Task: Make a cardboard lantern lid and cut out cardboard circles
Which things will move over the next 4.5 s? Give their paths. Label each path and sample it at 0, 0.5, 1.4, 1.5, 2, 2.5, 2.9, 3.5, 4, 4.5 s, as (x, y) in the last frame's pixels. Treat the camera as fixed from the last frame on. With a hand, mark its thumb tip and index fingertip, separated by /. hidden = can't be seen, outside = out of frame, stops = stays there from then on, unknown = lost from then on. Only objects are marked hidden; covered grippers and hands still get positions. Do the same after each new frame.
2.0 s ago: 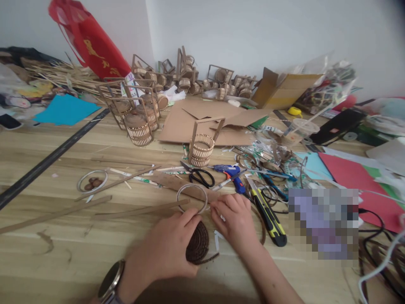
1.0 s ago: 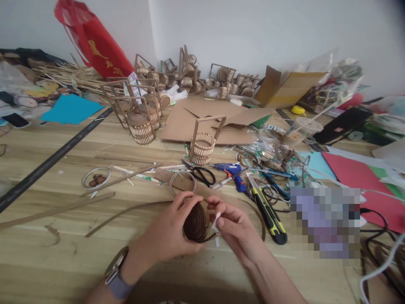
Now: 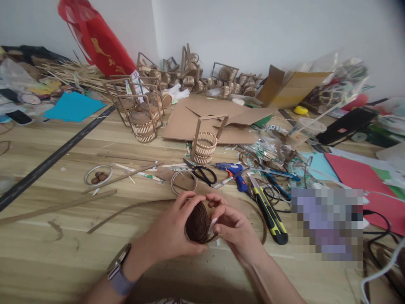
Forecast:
coiled brown cardboard disc: (197, 222) (197, 222) (198, 222) (198, 222) (199, 224) (200, 227) (203, 229) (203, 226) (195, 214) (200, 215)
short white tape strip: (212, 225) (215, 229) (212, 231) (211, 232) (211, 229) (213, 232) (216, 239) (214, 228) (208, 213) hidden
left hand: (201, 249)/(206, 201) (202, 247)/(207, 200) (205, 249)/(207, 200) (206, 250)/(208, 200) (210, 253)/(209, 202) (206, 250)/(211, 205) (204, 250)/(213, 205) (213, 258)/(210, 203) (207, 229)/(200, 192) (196, 224)/(206, 197)
right hand: (213, 229)/(213, 222) (214, 237)/(215, 231) (213, 232)/(212, 230) (211, 231)/(211, 229) (207, 230)/(211, 228) (210, 236)/(216, 210) (215, 226)/(215, 221) (210, 250)/(205, 209) (212, 225)/(213, 222) (210, 219)/(216, 217)

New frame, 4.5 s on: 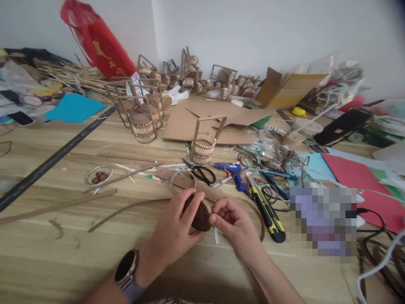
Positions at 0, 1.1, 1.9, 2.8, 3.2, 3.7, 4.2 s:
coiled brown cardboard disc: (199, 213) (193, 207) (193, 208) stops
left hand: (195, 223)/(205, 195) (192, 217)/(193, 186) (193, 217)/(193, 188) (191, 220)/(193, 190) stops
right hand: (208, 216)/(215, 215) (208, 215)/(204, 218) (211, 210)/(204, 219) (210, 211)/(206, 222) stops

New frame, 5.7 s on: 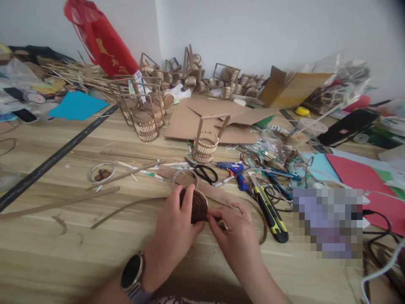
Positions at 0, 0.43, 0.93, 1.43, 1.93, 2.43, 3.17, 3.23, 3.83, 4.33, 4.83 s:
coiled brown cardboard disc: (196, 207) (197, 207) (195, 206) (195, 207) (195, 206) (196, 206) (195, 209) (196, 209) (197, 210) (203, 218) (206, 217)
short white tape strip: (206, 203) (206, 202) (206, 201) (207, 203) (206, 201) (207, 203) (227, 198) (227, 197) hidden hidden hidden
left hand: (192, 214)/(193, 186) (194, 216)/(195, 188) (191, 215)/(193, 187) (193, 216)/(194, 188) (193, 215)/(193, 187) (194, 214)/(194, 186) (193, 219)/(195, 189) (196, 220)/(196, 189) (206, 224)/(199, 191) (205, 234)/(207, 196) (200, 226)/(212, 201)
right hand: (214, 212)/(206, 218) (214, 215)/(209, 224) (212, 213)/(204, 217) (213, 211)/(206, 217) (214, 211)/(206, 216) (213, 213)/(207, 219) (234, 204)/(230, 207) (236, 204)/(233, 205) (224, 215)/(222, 213) (217, 217)/(218, 221) (211, 224)/(222, 222)

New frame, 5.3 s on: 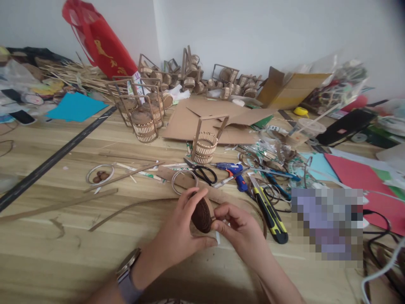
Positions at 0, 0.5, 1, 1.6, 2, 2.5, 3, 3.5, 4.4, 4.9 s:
coiled brown cardboard disc: (201, 214) (199, 214) (198, 213) (191, 205) (192, 206) (193, 206) (191, 204) (192, 204) (206, 203) (209, 202)
blue hot glue gun: (235, 171) (235, 171) (235, 171) (235, 171) (235, 170) (264, 159) (249, 179) (246, 195) (250, 199) (250, 200)
slim pen: (225, 182) (225, 182) (224, 182) (218, 216) (225, 211) (225, 211) (225, 211) (225, 211) hidden hidden
left hand: (211, 236)/(207, 191) (207, 227)/(206, 194) (206, 227)/(204, 193) (201, 215)/(193, 184) (202, 217)/(195, 185) (202, 216)/(195, 185) (200, 215)/(196, 184) (198, 215)/(198, 183) (213, 210)/(205, 182) (215, 210)/(209, 184)
right hand: (208, 222)/(214, 223) (207, 230)/(214, 226) (233, 184)/(226, 177) (216, 212)/(218, 215) (236, 179)/(239, 181) (251, 171)/(256, 170) (240, 188)/(244, 190) (237, 206)/(237, 206) (222, 207)/(227, 205) (221, 206)/(227, 203)

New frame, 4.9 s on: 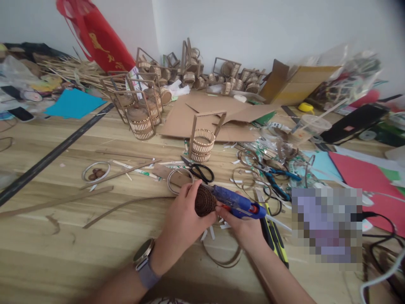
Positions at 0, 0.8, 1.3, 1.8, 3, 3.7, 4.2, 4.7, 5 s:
coiled brown cardboard disc: (203, 201) (185, 192) (186, 196) (185, 199) (187, 206) stops
blue hot glue gun: (238, 203) (236, 204) (229, 206) (229, 208) (230, 213) stops
left hand: (209, 209)/(204, 183) (192, 204)/(190, 176) (190, 207)/(192, 180) (195, 212)/(190, 182) (200, 226)/(194, 187) stops
right hand: (215, 205)/(221, 203) (240, 219)/(225, 219) (230, 222)/(227, 227) (230, 222)/(231, 227) (234, 230)/(234, 228) (235, 229)/(238, 232) (234, 231)/(232, 232) (234, 229)/(235, 234) (235, 229)/(237, 233)

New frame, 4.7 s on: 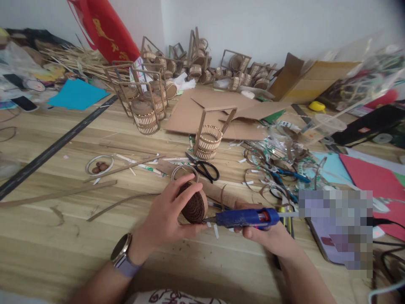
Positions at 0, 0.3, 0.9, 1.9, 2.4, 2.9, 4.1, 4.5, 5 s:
coiled brown cardboard disc: (194, 203) (194, 204) (194, 206) (193, 205) (195, 206) (194, 206) (198, 225) (194, 224) (194, 224)
blue hot glue gun: (246, 218) (246, 218) (246, 219) (246, 221) (246, 221) (247, 221) (248, 196) (238, 198) (229, 204)
left hand: (207, 225)/(202, 185) (207, 226)/(203, 186) (208, 229)/(203, 187) (208, 228)/(203, 187) (208, 232)/(203, 189) (207, 229)/(203, 188) (203, 249)/(214, 216) (287, 283)/(285, 292) (274, 244)/(262, 252)
right hand: (244, 231)/(242, 236) (245, 231)/(244, 235) (246, 233)/(243, 232) (246, 236)/(241, 237) (246, 235)/(250, 234) (247, 235)/(250, 239) (235, 200)/(240, 209) (225, 200)/(226, 203) (225, 206)/(222, 206)

